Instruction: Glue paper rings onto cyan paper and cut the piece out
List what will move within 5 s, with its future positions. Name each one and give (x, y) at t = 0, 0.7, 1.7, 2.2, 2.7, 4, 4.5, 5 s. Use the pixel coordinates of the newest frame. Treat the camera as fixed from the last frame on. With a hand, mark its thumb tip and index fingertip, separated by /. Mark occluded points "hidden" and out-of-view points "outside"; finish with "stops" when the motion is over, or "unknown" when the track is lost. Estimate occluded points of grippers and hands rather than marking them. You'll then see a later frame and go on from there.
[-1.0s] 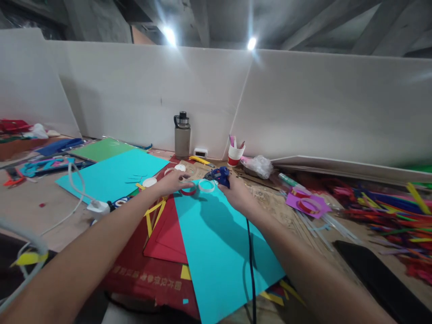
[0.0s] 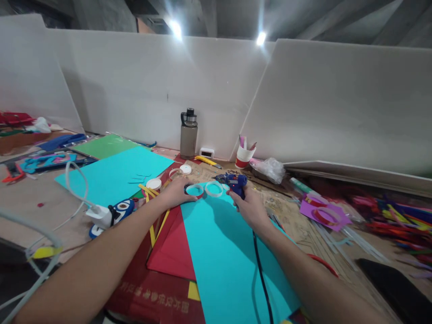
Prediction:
blue hot glue gun: (236, 183) hidden (214, 185) (212, 186) (206, 188) stops

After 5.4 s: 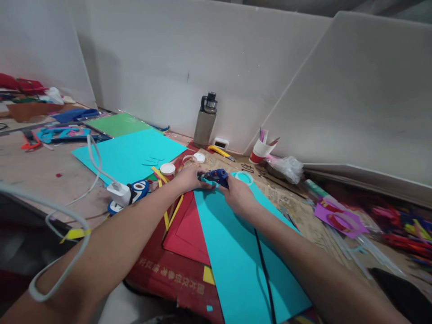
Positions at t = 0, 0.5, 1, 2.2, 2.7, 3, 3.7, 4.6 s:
right hand: (219, 185)/(221, 179) (226, 186)/(228, 184) (222, 185)/(223, 183) (227, 187)/(229, 184) stops

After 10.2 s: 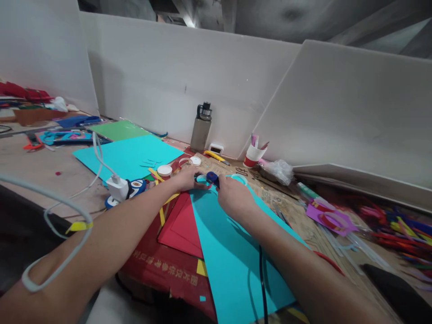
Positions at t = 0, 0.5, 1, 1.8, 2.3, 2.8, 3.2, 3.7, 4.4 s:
blue hot glue gun: (213, 179) (212, 179) (227, 174) (228, 175) (227, 175) (231, 170) (242, 162) (259, 156) (234, 171)
large cyan paper sheet: (240, 247) (240, 247) (240, 247) (240, 247) (240, 247) (239, 242) (244, 236) (237, 246) (236, 249)
red paper ring: (203, 181) (201, 182) (203, 182) (204, 182) (204, 182) (209, 176) (216, 162) (220, 169) (218, 181)
white paper ring: hidden hidden (219, 183) (219, 183) (219, 183) (226, 180) (232, 178) (238, 175) (231, 185)
white paper ring: (239, 180) (239, 180) (239, 180) (239, 180) (239, 180) (244, 175) (254, 164) (257, 175) (262, 192)
right hand: (219, 187)/(219, 185) (219, 187)/(219, 185) (227, 182)/(228, 177) (223, 183)/(224, 178) (223, 183)/(223, 176) (227, 178)/(226, 171) (237, 171)/(235, 163) (250, 165)/(249, 159) (233, 180)/(232, 176)

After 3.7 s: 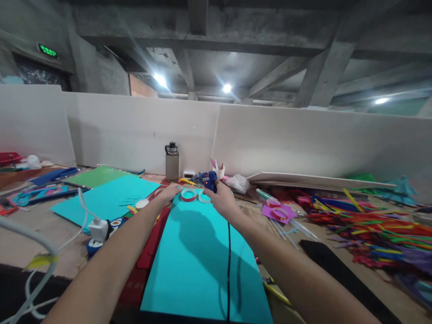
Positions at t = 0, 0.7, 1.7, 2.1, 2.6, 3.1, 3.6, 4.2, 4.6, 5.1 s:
blue hot glue gun: (210, 181) (201, 195) (202, 195) (202, 197) (198, 201) (199, 201) stops
red paper ring: (188, 195) (189, 205) stops
white paper ring: (205, 197) (201, 206) (201, 207) hidden hidden hidden hidden hidden hidden hidden
white paper ring: (220, 193) (226, 206) (221, 205) stops
left hand: (186, 190)/(185, 191) (187, 203)/(185, 198) unknown
right hand: (205, 189)/(205, 184) (201, 202)/(201, 199) (201, 203)/(201, 199) (201, 204)/(201, 200) (198, 207)/(199, 204) (199, 207)/(200, 203) (201, 208)/(202, 204) stops

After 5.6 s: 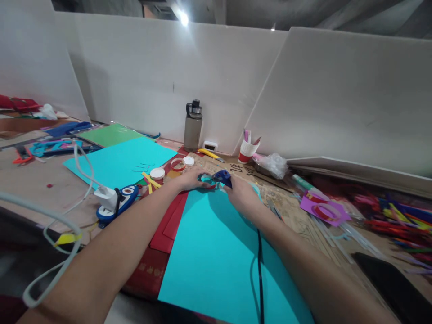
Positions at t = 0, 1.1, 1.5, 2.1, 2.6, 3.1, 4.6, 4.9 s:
left hand: (210, 186)/(212, 176) (205, 184)/(205, 178) (204, 184)/(202, 177) (202, 177)/(200, 179) (202, 176)/(198, 181) (199, 177)/(198, 180) (200, 177)/(201, 178) (202, 177)/(206, 174)
right hand: (225, 186)/(226, 182) (218, 184)/(219, 181) (218, 184)/(219, 181) (218, 184)/(219, 182) (218, 184)/(219, 181) (216, 186)/(217, 182) (221, 182)/(222, 181) (219, 183)/(220, 181)

